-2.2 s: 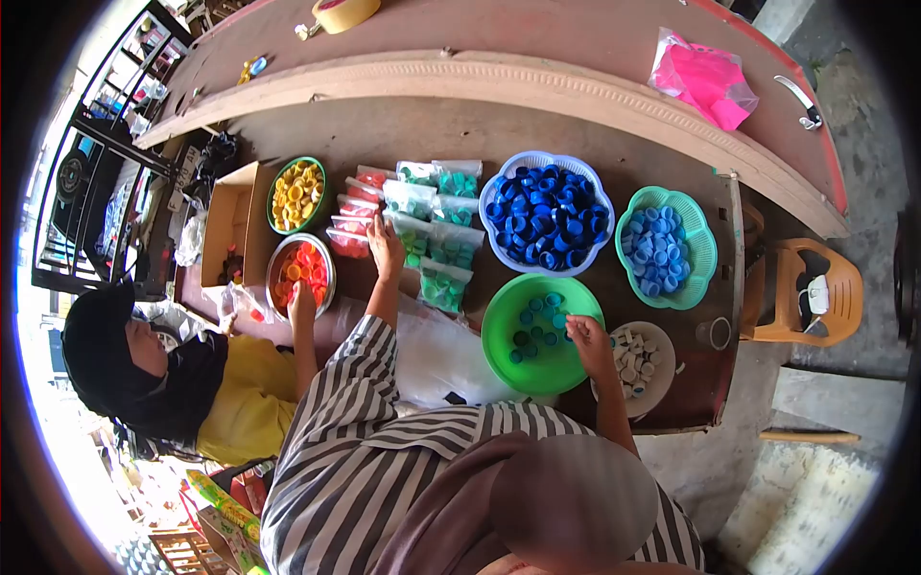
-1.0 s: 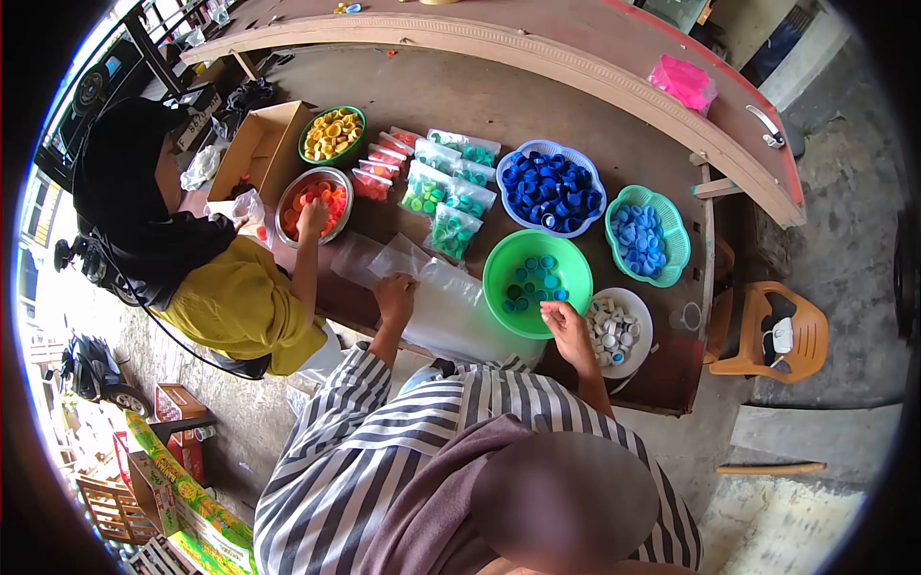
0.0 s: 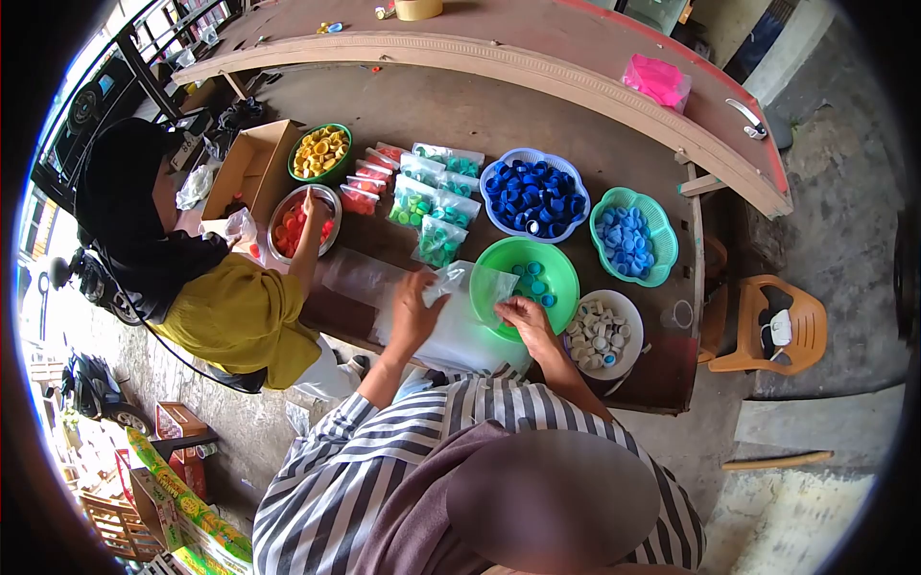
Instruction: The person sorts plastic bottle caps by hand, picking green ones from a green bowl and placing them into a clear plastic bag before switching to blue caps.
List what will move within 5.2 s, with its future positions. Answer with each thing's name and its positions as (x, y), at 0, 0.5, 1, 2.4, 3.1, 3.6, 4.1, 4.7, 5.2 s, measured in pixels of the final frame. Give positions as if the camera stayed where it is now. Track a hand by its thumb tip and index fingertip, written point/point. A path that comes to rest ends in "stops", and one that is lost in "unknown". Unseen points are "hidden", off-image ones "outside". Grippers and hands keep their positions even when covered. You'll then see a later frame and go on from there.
clear plastic bag: (475, 287) (458, 290) (477, 295) (478, 277) (469, 286) (458, 277) (465, 270) (460, 263) (466, 278)
left hand: (445, 289)/(437, 284) (479, 305)/(474, 303) (460, 298)/(474, 288) (451, 283)/(473, 252) (447, 286)/(468, 257) (439, 286)/(458, 254) (447, 277)/(467, 246) (442, 273)/(463, 241) (449, 282)/(470, 255)
right hand: (496, 306)/(497, 310) (485, 318)/(498, 321) (505, 294)/(507, 292) (515, 282)/(507, 270) (491, 274)/(489, 258) (510, 291)/(505, 273) (508, 257)/(512, 236) (521, 308)/(514, 292) (510, 297)/(515, 275)

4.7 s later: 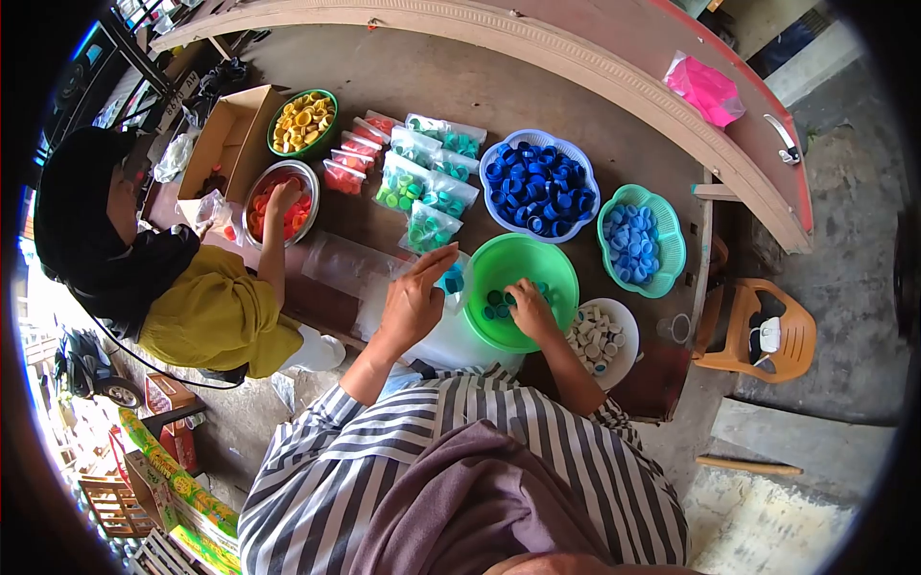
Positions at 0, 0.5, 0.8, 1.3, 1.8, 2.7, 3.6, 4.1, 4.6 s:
clear plastic bag: (452, 280) (458, 296) (461, 303) (463, 311) (453, 305) (463, 294) (465, 300) (446, 310) (451, 323)
left hand: (430, 290)/(457, 255) (438, 299)/(464, 270) (448, 306)/(475, 278) (430, 313)/(458, 288) (427, 310)/(454, 278) (442, 298)/(468, 269) (442, 301)/(471, 269) (423, 315)/(451, 282) (432, 316)/(459, 287)
right hand: (514, 309)/(508, 292) (504, 305)/(512, 281) (468, 321)/(477, 308) (521, 290)/(527, 280) (511, 316)/(509, 311) (488, 318)/(488, 312) (487, 311)/(490, 302) (523, 309)/(526, 304) (472, 327)/(471, 323)

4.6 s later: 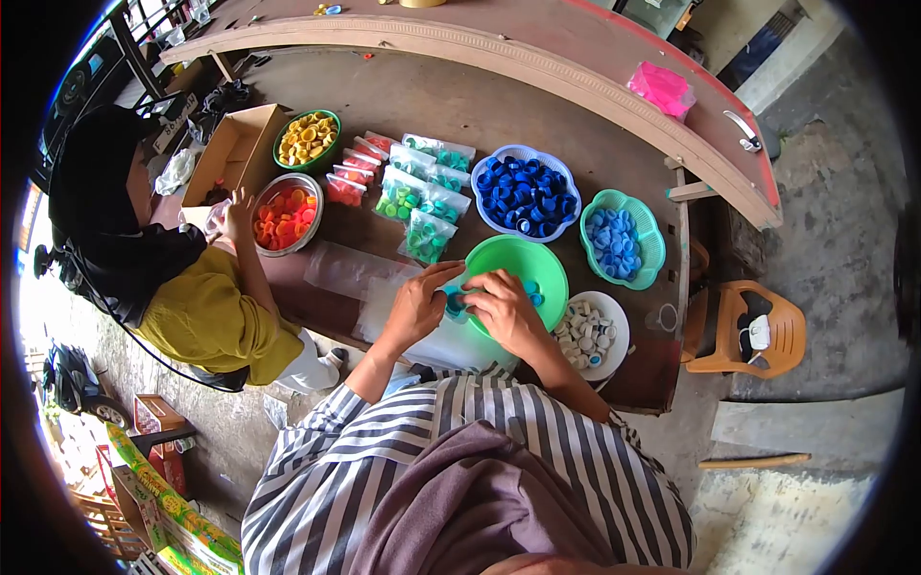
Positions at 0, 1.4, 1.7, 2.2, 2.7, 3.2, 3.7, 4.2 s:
clear plastic bag: (455, 302) (456, 280) (462, 278) (453, 283) (446, 291) (440, 287) (445, 287) (453, 287)
dark green bottle cap: (489, 296) (489, 296) (489, 296) (489, 296) (489, 296) (489, 296) (488, 294) (501, 266)
teal bottle cap: hidden (514, 289) (514, 289) (520, 261) (502, 276) hidden hidden hidden
left hand: (438, 295)/(461, 268) (436, 278)/(464, 252) (441, 276)/(470, 251) (438, 285)/(461, 260) (431, 289)/(454, 261) (425, 286)/(448, 259) (432, 285)/(454, 256) (441, 285)/(460, 258)
right hand: (475, 303)/(474, 297) (529, 301)/(526, 286) (526, 301)/(525, 288) (503, 255)/(507, 248) (503, 287)/(509, 273) (503, 285)/(501, 272) (493, 304)/(486, 289) (491, 279)/(499, 255)

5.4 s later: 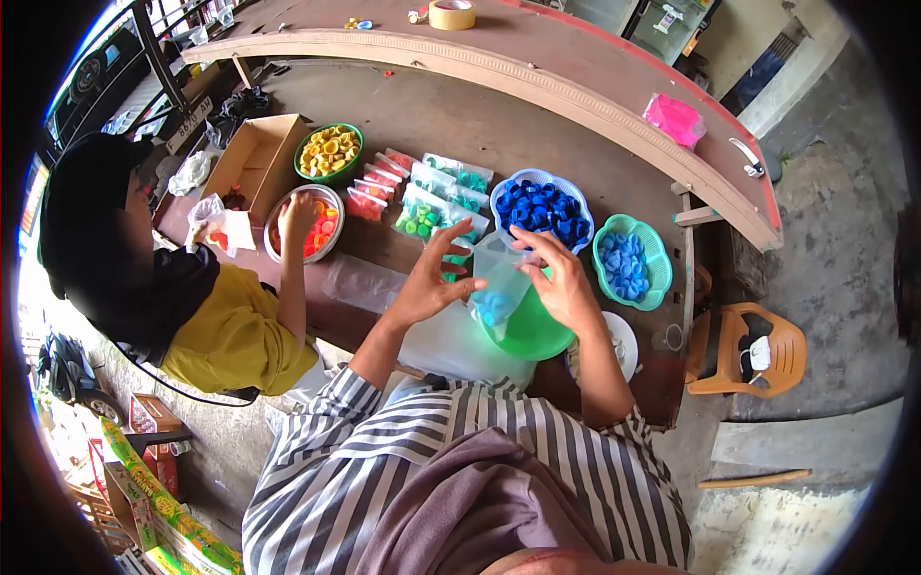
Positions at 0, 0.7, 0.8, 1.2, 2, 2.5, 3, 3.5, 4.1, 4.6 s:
clear plastic bag: (498, 282) (509, 275) (512, 285) (505, 289) (532, 265) (513, 342) (516, 347) (515, 345) (519, 338) (519, 337)
left hand: (485, 286)/(469, 222) (485, 337)/(490, 318) (480, 345)/(485, 329) (462, 338)/(462, 317) (502, 320)/(504, 307) (481, 344)/(495, 333) (492, 352)/(491, 346) (489, 366)/(493, 355) (506, 328)/(505, 314) (503, 336)/(504, 331)
right hand: (528, 269)/(516, 228) (534, 268)/(526, 244) (528, 269)/(521, 253) (566, 251)/(568, 237) (550, 284)/(547, 271) (528, 364)/(528, 352) (530, 368)/(538, 356) (526, 379)/(535, 360) (539, 349)/(549, 348) (539, 348)/(543, 345)

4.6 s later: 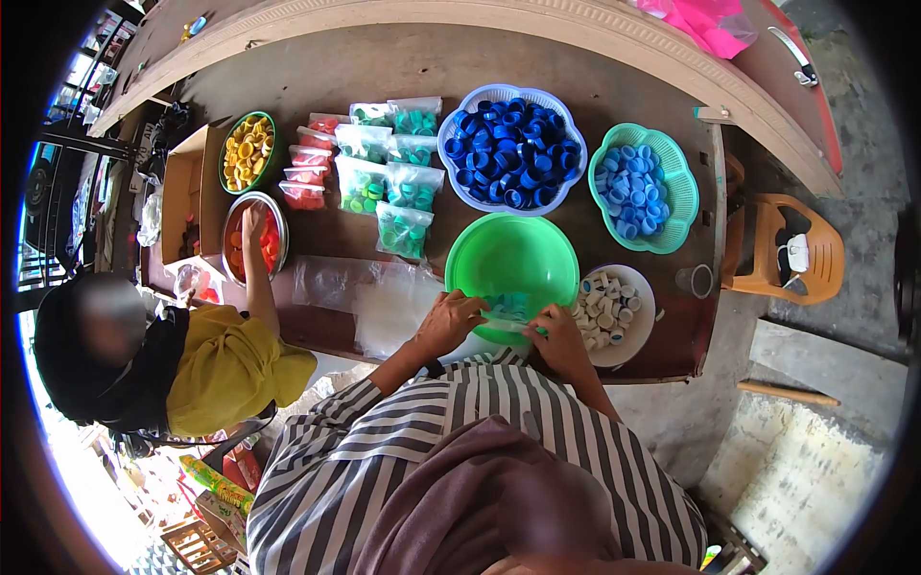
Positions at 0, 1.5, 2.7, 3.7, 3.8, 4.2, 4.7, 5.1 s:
clear plastic bag: (507, 310) (391, 295) (362, 217) stops
green plastic bowl: (511, 275) (511, 275) (513, 277) (546, 293) (575, 284) (624, 143) (541, 107) (543, 108)
lavender basket of dark blue caps: (512, 149) (512, 149) (512, 149) (512, 149) (512, 150) (511, 191) (507, 233) (508, 232)
left hand: (482, 325)/(484, 318) (367, 285)/(372, 282) (342, 204)/(336, 193) (472, 200)/(465, 190) (482, 189)/(472, 183) (468, 238)/(454, 219) (460, 270)/(449, 256) (400, 255)/(367, 226)
right hand: (526, 333)/(532, 327) (461, 339)/(467, 320) (510, 332)/(509, 332) (573, 352)/(567, 340) (599, 345)/(591, 332) (648, 202)/(634, 205) (561, 138)/(556, 146) (597, 223)/(608, 199)

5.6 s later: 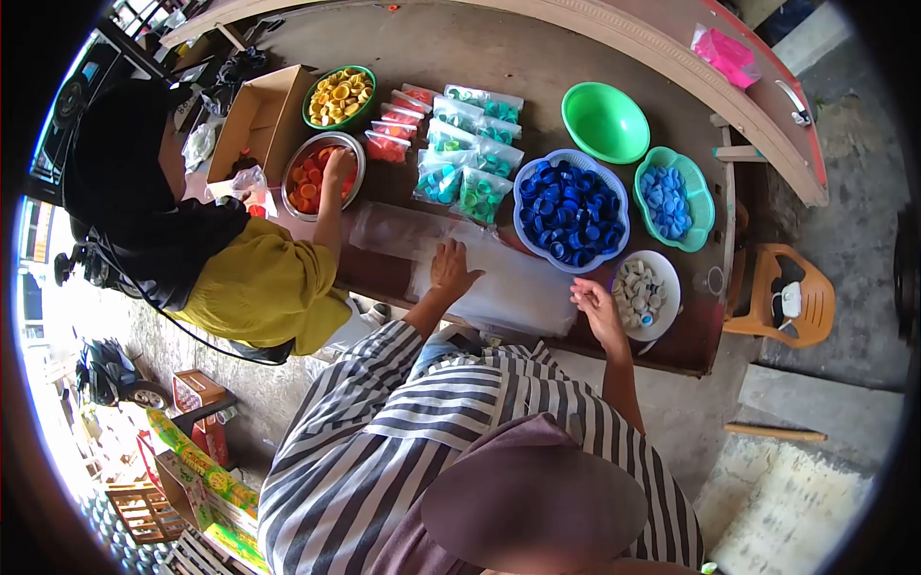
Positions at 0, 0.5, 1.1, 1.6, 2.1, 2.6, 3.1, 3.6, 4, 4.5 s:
clear plastic bag: (403, 234) (417, 236) (527, 262) (561, 258) (549, 257) (554, 260) (557, 258) (566, 260) (553, 267) (551, 251)
left hand: (481, 272)/(466, 256) (468, 260)/(467, 256) (533, 273)/(530, 260) (550, 273)/(545, 270) (556, 273)/(541, 275) (536, 270)/(533, 248) (526, 263)/(543, 261) (535, 262)/(551, 241) (522, 267)/(534, 248) (527, 247)/(538, 234)
right hand: (576, 295)/(575, 282) (566, 312)/(567, 298) (544, 271)/(539, 268) (568, 268)/(565, 268) (559, 272)/(562, 272) (564, 268)/(566, 267) (557, 279)/(564, 263) (558, 271)/(575, 261) (559, 270)/(559, 256) (581, 241)/(586, 235)

